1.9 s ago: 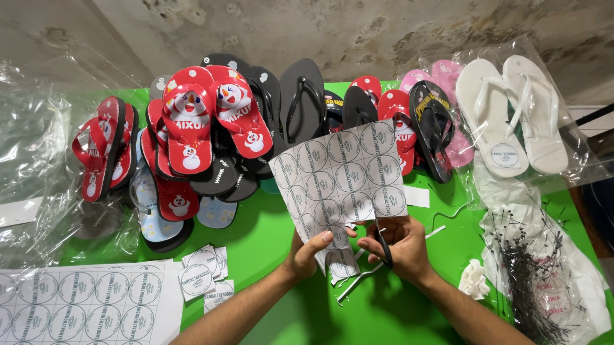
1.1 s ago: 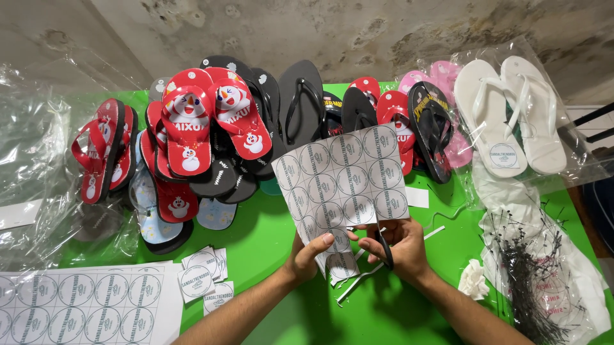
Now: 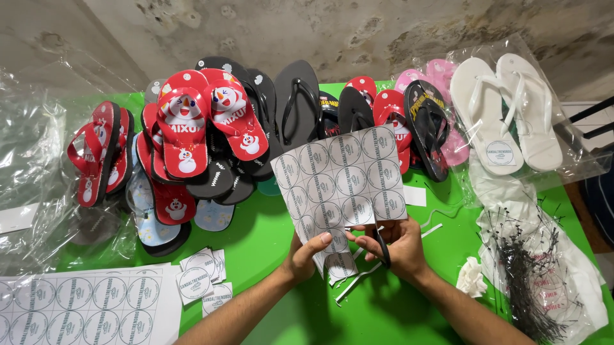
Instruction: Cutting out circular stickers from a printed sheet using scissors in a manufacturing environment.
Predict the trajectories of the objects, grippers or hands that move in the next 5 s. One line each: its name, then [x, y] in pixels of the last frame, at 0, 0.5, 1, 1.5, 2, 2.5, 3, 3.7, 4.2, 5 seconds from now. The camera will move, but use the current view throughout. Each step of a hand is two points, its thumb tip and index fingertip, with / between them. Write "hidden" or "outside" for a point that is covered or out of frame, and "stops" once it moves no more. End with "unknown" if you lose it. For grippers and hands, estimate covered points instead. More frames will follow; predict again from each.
printed sticker sheet with stepped cut edge: [340, 182] [340, 181] [340, 181] [343, 184] [344, 186] [343, 186] [342, 185] [336, 185] [319, 177] [339, 189]
black-handled scissors: [380, 241] [381, 242] [381, 242] [381, 242] [382, 243] [382, 243] [381, 243] [378, 245] [378, 237] [403, 219]
left hand: [330, 236]/[351, 222] [328, 234]/[341, 206] [329, 237]/[349, 225] [332, 239]/[354, 233] [332, 239]/[350, 220] [332, 240]/[354, 233] [328, 238]/[342, 210] [322, 236]/[350, 239] [301, 223]/[332, 216] [258, 190]/[324, 176]
right hand: [356, 241]/[356, 233] [355, 242]/[356, 232] [355, 241]/[356, 233] [353, 241]/[362, 234] [355, 244]/[360, 229] [355, 243]/[360, 235] [355, 242]/[360, 237] [354, 250]/[359, 229] [354, 237]/[367, 206] [382, 217]/[403, 196]

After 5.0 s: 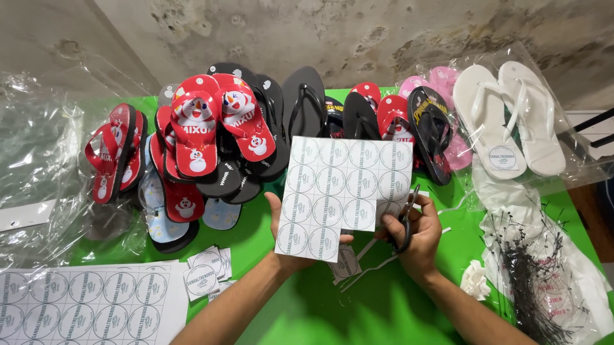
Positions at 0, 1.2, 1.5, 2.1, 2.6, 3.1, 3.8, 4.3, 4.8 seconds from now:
printed sticker sheet with stepped cut edge: [343, 190] [336, 166] [323, 180] [312, 181] [319, 182] [317, 180] [324, 167] stops
black-handled scissors: [406, 220] [397, 227] [386, 236] [372, 256] [369, 270] [369, 268] [373, 258] [370, 246] [370, 245]
left hand: [265, 189]/[329, 176] [289, 196]/[331, 183] [357, 231]/[346, 217] [341, 220]/[336, 208] [341, 230]/[340, 217] [344, 230]/[338, 221] [344, 212]/[337, 219] [348, 222]/[343, 219] [349, 223]/[345, 218]
right hand: [385, 218]/[406, 197] [375, 220]/[393, 200] [362, 232]/[377, 207] [352, 270]/[361, 240] [355, 289]/[350, 261] [353, 285]/[349, 258] [361, 279]/[367, 262] [356, 264]/[359, 254] [355, 262]/[357, 252]

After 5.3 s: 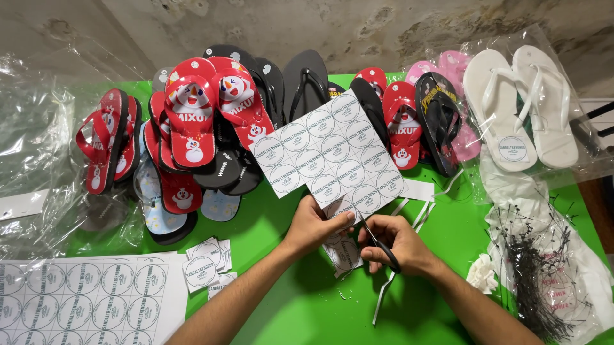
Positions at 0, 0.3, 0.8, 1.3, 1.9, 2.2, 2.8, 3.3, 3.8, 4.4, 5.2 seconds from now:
printed sticker sheet with stepped cut edge: [328, 156] [328, 156] [327, 155] [327, 154] [324, 156] [327, 159] [332, 162] [331, 162] [331, 163] [336, 163] [339, 163]
left hand: [354, 216]/[348, 212] [353, 215]/[348, 212] [350, 212]/[345, 209] [349, 211]/[344, 208] [350, 211]/[343, 207] [352, 216]/[346, 208] [355, 218]/[350, 210] [356, 216]/[349, 210] [357, 218]/[350, 211] [360, 218]/[351, 212] [342, 208]/[339, 215]
right hand: [359, 256]/[360, 244] [359, 257]/[360, 245] [359, 255]/[360, 245] [356, 257]/[359, 246] [356, 258]/[359, 246] [356, 262]/[358, 247] [357, 258]/[360, 232] [357, 258]/[361, 231] [355, 258]/[359, 230] [353, 256]/[361, 246] [354, 255]/[363, 244]

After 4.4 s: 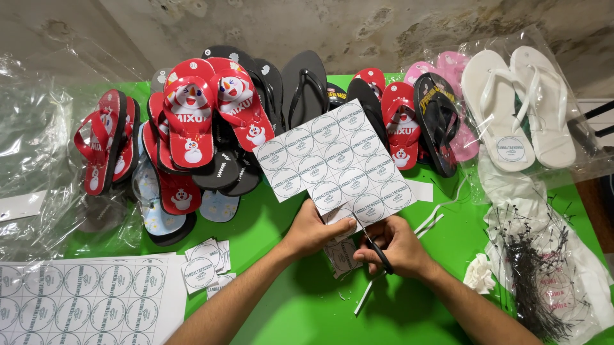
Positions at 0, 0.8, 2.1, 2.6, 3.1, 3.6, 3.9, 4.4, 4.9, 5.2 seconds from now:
black-handled scissors: [371, 242] [374, 244] [373, 243] [374, 242] [373, 241] [374, 240] [373, 240] [371, 242] [371, 256] [369, 262]
left hand: [359, 218]/[350, 213] [341, 209]/[338, 215] [344, 208]/[348, 215] [343, 215]/[347, 219] [343, 215]/[347, 221] [346, 216]/[350, 222] [344, 215]/[349, 220] [345, 208]/[342, 212] [358, 212]/[358, 218] [335, 204]/[337, 218]
right hand: [352, 257]/[360, 246] [353, 255]/[362, 244] [353, 256]/[363, 248] [353, 256]/[360, 249] [354, 255]/[360, 250] [354, 254]/[359, 249] [354, 254]/[361, 249] [355, 258]/[363, 236] [351, 271]/[354, 245] [354, 281]/[348, 244]

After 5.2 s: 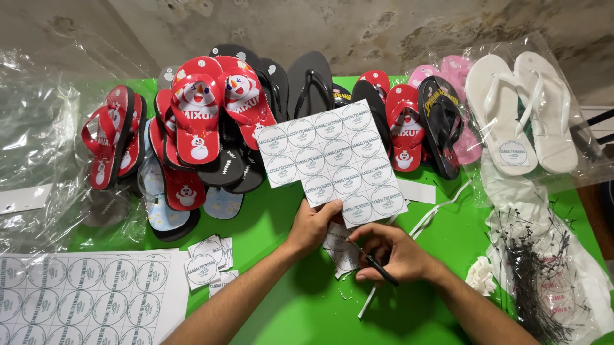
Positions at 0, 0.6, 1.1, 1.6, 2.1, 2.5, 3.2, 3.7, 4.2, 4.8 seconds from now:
printed sticker sheet with stepped cut edge: [333, 161] [323, 152] [322, 151] [326, 152] stops
black-handled scissors: [372, 262] [374, 254] [376, 242] [376, 237] stops
left hand: [339, 203]/[341, 217] [348, 204]/[343, 208] [352, 204]/[347, 213] [355, 207]/[353, 207] [357, 207]/[354, 209] [358, 207]/[356, 207] [357, 206]/[353, 212] [357, 204]/[351, 213] [357, 205]/[350, 217] [359, 210]/[353, 217]
right hand: [357, 280]/[351, 243] [357, 272]/[357, 239] [357, 249]/[359, 223] [358, 243]/[363, 221] [358, 243]/[363, 220] [358, 242]/[365, 220] [359, 242]/[367, 221] [358, 242]/[371, 225] [358, 242]/[366, 220] [358, 241]/[360, 218]

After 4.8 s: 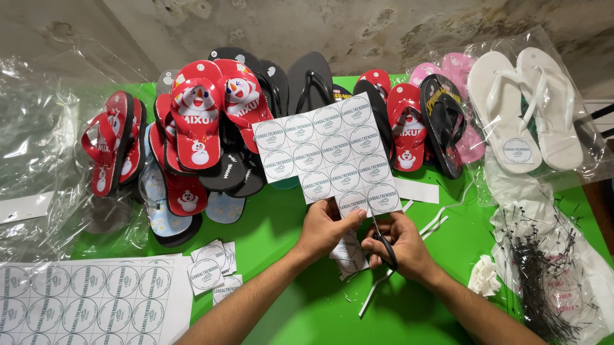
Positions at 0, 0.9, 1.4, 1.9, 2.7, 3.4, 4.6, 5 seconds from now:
left hand: [363, 212]/[356, 220] [363, 211]/[354, 222] [363, 214]/[360, 216] [373, 214]/[363, 225] [375, 214]/[364, 225] [376, 219]/[363, 232] [375, 220]/[362, 229] [368, 216]/[359, 229]
right hand: [362, 244]/[363, 220] [361, 245]/[364, 220] [362, 245]/[359, 224] [357, 240]/[366, 235] [357, 240]/[368, 226] [358, 240]/[365, 234] stops

